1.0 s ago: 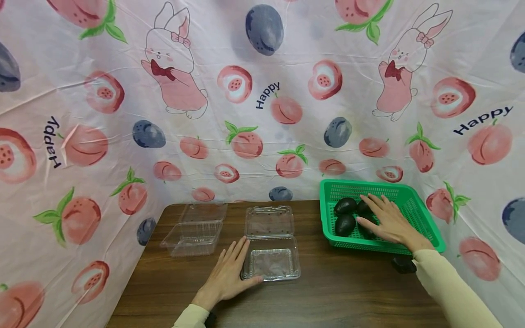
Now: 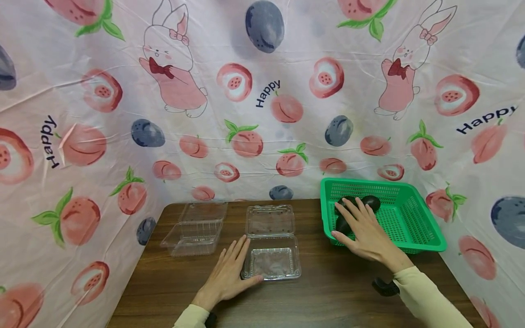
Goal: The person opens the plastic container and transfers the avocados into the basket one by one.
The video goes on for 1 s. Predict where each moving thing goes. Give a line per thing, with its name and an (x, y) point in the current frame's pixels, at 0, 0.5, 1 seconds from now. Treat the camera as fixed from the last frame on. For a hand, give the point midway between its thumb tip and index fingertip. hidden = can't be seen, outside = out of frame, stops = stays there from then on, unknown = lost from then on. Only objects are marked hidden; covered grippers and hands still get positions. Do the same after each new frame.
right hand: (325, 218) (309, 224) unknown

